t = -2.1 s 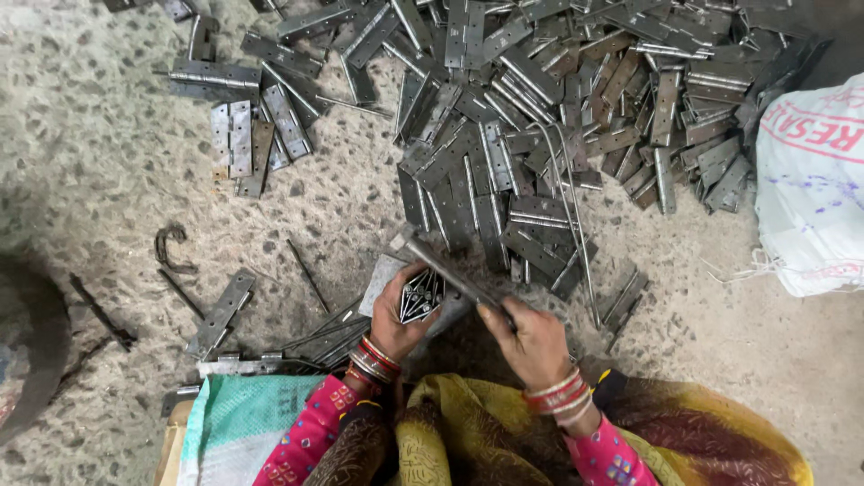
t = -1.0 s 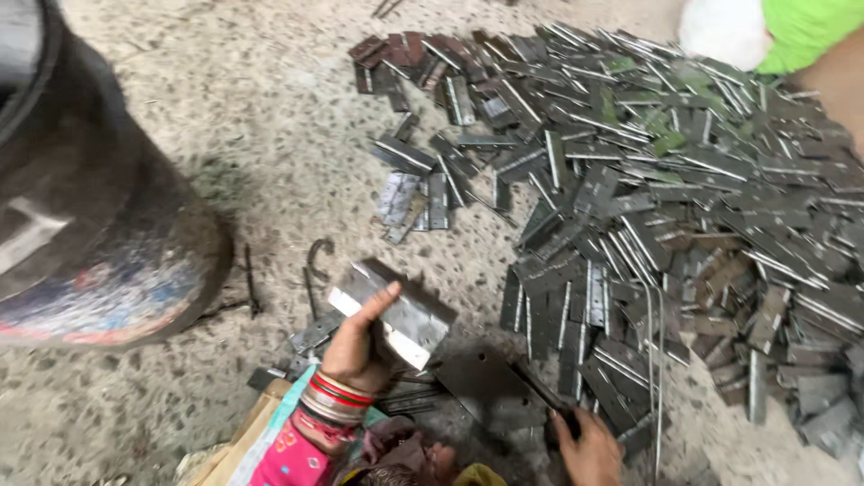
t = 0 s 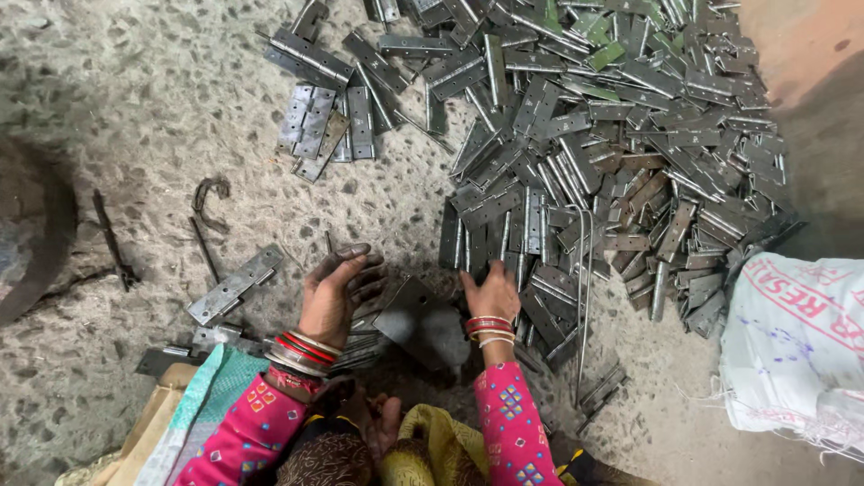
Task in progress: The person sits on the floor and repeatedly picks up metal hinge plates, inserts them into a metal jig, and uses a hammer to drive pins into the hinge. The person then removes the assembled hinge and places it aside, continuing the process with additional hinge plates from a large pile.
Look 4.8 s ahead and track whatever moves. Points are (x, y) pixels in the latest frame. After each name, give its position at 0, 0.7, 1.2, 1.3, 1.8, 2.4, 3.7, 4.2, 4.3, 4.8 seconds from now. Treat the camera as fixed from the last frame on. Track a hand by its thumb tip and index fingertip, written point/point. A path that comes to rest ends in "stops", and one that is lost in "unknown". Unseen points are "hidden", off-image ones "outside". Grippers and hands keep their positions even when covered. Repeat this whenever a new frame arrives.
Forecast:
stack of steel hinges: hidden (435, 307) (419, 313) (423, 312) (392, 319) (395, 321) (381, 318) (383, 310) (383, 308) (366, 303)
left hand: (354, 260)/(364, 251) (418, 304)/(414, 292) (405, 301)/(409, 290) (405, 297)/(411, 290) (399, 299)/(411, 293) (405, 302)/(411, 297) (392, 298)/(397, 285) (384, 294)/(389, 283) (384, 292)/(388, 282) (378, 289)/(374, 278)
right hand: (466, 273)/(496, 267) (445, 321)/(460, 310) (441, 319)/(433, 317) (447, 319)/(433, 318) (531, 327)/(556, 314) (551, 319)/(556, 315) (464, 294)/(458, 297) (483, 214)/(482, 219) (485, 220)/(484, 220) (459, 265)/(467, 272)

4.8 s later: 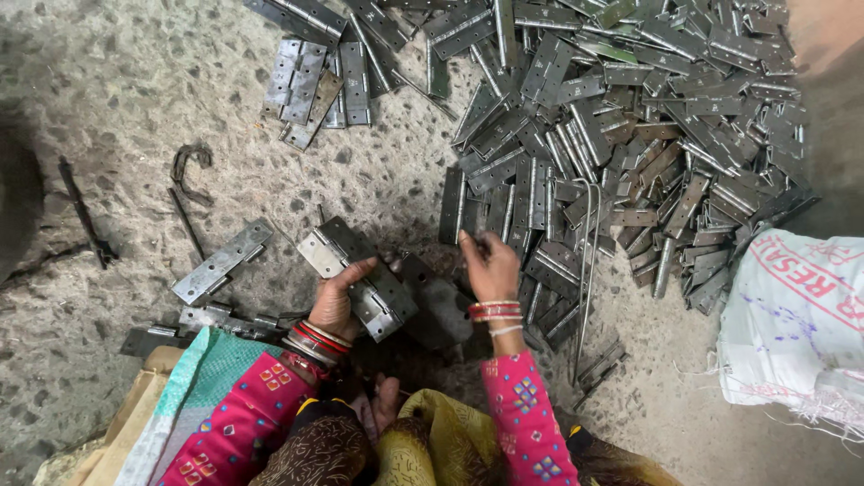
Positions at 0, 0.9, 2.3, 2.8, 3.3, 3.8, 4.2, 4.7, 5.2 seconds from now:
metal hammer: (499, 311) (499, 311) (499, 311) (499, 311) (499, 311) (499, 311) (502, 315) (632, 297) (574, 322)
stack of steel hinges: (358, 277) (368, 277) (364, 281) (373, 277) (404, 297) (395, 308) (443, 311) stops
left hand: (370, 263)/(365, 251) (369, 266)/(377, 252) (370, 269)/(373, 262) (366, 267)/(380, 261) (398, 299)/(401, 277) (405, 303)/(401, 276) (455, 327)/(446, 275) stops
right hand: (456, 236)/(463, 244) (443, 259)/(438, 263) (480, 183)/(477, 186) (389, 341)/(404, 326) (433, 330)/(441, 325) (470, 333)/(487, 313) (496, 331)/(509, 313) (575, 353)/(561, 340) (533, 375)/(518, 363)

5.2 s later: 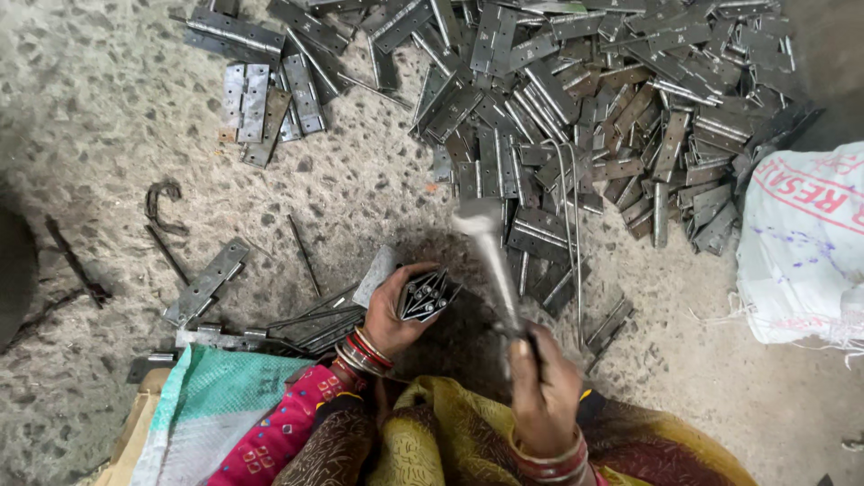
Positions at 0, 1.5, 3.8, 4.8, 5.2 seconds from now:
metal hammer: (497, 277) (454, 296) (492, 290) stops
stack of steel hinges: (427, 296) (409, 300) hidden hidden hidden
right hand: (517, 345)/(504, 335) (482, 352)/(483, 336) unknown

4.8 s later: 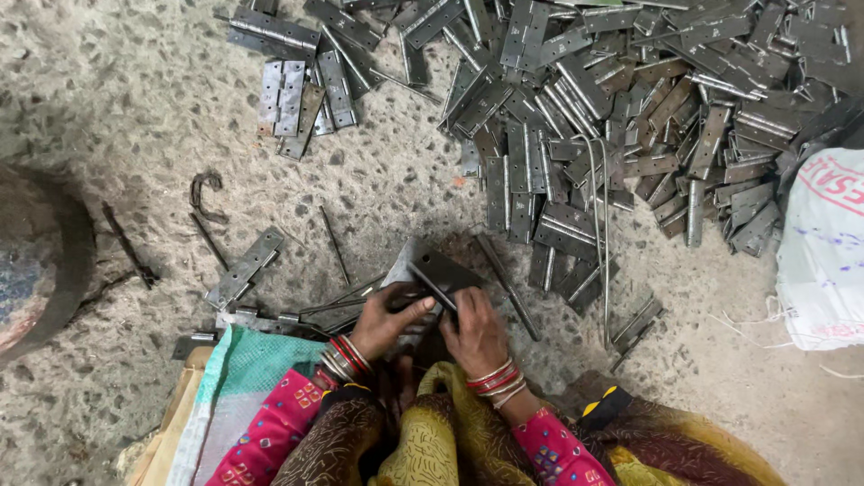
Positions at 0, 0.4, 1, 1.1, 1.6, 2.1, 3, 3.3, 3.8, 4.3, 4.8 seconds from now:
stack of steel hinges: (429, 288) (422, 292) (408, 306) (403, 302) (395, 301) (395, 296) (389, 297) (396, 295) (391, 297) (396, 297) (399, 299)
folded shiny steel hinge: hidden hidden hidden hidden hidden (562, 256) (558, 92) stops
left hand: (424, 303)/(421, 294) (417, 302)/(418, 292) (406, 287)/(423, 283) (406, 285)/(422, 283) (397, 284)/(415, 277) (399, 282)/(416, 272) (403, 289)/(409, 272) (399, 284)/(414, 269) (402, 287)/(405, 271) (390, 280)/(413, 269) (409, 291)/(414, 272)
right hand: (445, 318)/(456, 299) (438, 323)/(436, 307) (461, 303)/(459, 295) (501, 272)/(511, 263) (582, 257)/(594, 233) (553, 272)/(574, 267) (542, 273)/(557, 268) (517, 264)/(521, 259) (548, 271)/(576, 266) (534, 267)/(531, 262) (601, 277)/(616, 278)

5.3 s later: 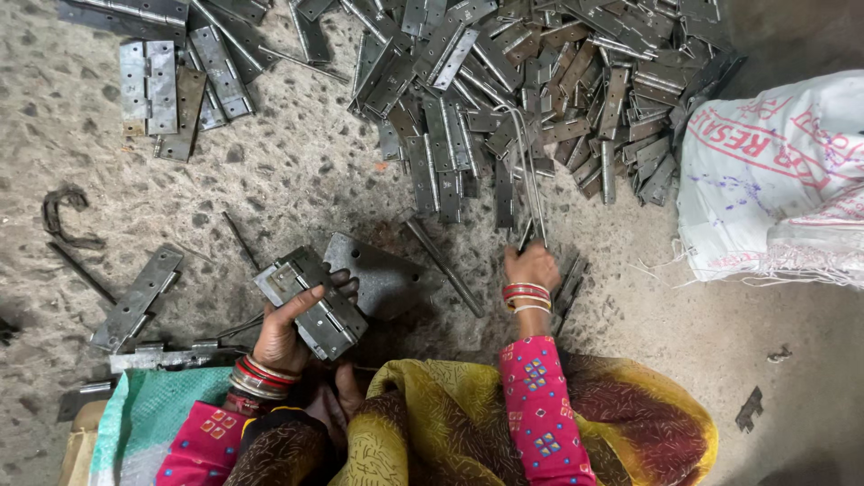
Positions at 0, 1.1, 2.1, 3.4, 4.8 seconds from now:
metal hammer: (443, 266) (433, 258) (364, 292) (420, 254) (394, 255)
stack of steel hinges: (312, 302) (318, 282) (370, 279) (366, 277) hidden
long bent wire rods: (532, 203) (550, 216) stops
left hand: (319, 291)/(331, 270) (357, 292)/(342, 270) (388, 301)/(378, 256) (386, 293)/(377, 255) (277, 227)/(289, 217)
right hand: (510, 249)/(531, 255) (452, 286)/(467, 271) (410, 318)/(426, 323) (458, 271)/(469, 262) (457, 252)/(473, 240)

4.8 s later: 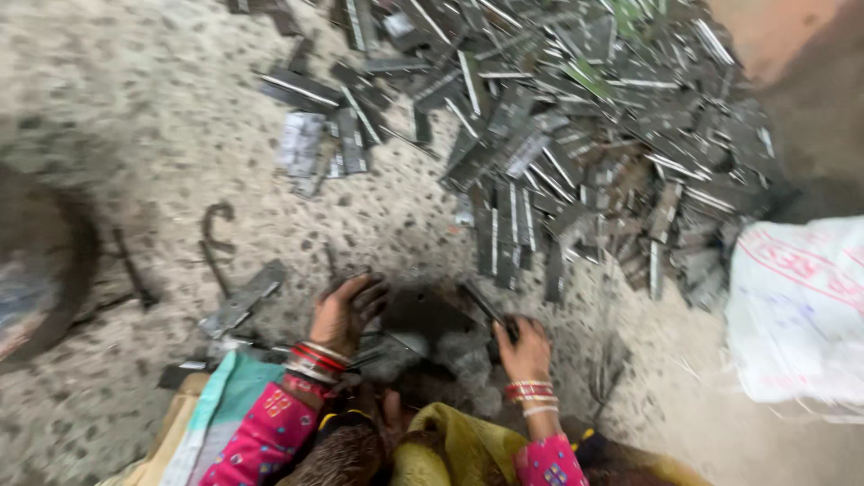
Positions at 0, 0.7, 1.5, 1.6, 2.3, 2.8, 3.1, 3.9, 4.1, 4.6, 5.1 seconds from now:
metal hammer: (486, 308) (491, 290) stops
stack of steel hinges: hidden (537, 290) (408, 319) (406, 317) (377, 321) (373, 318) (374, 322) (390, 334) (383, 331) (377, 327) (366, 318)
dark steel hinge: hidden hidden hidden hidden (496, 268) (504, 270) (471, 296) (485, 160) (489, 122) stops
left hand: (358, 276)/(367, 269) (359, 298)/(365, 288) (390, 317)/(394, 303) (388, 316)/(393, 302) (382, 309)/(390, 298) (383, 310)/(389, 300) (388, 316)/(393, 307) (390, 316)/(399, 305) (392, 318)/(396, 309) (385, 316)/(390, 307) (373, 304)/(378, 295)
right hand: (499, 324)/(514, 316) (536, 292)/(545, 294) (424, 330)/(425, 328) (430, 324)/(426, 326) (510, 240)/(534, 241) (507, 272)/(510, 272) (471, 326)/(485, 311) (437, 327)/(433, 329) (478, 276)/(485, 290) (502, 232)/(519, 237) (393, 360)/(407, 331)

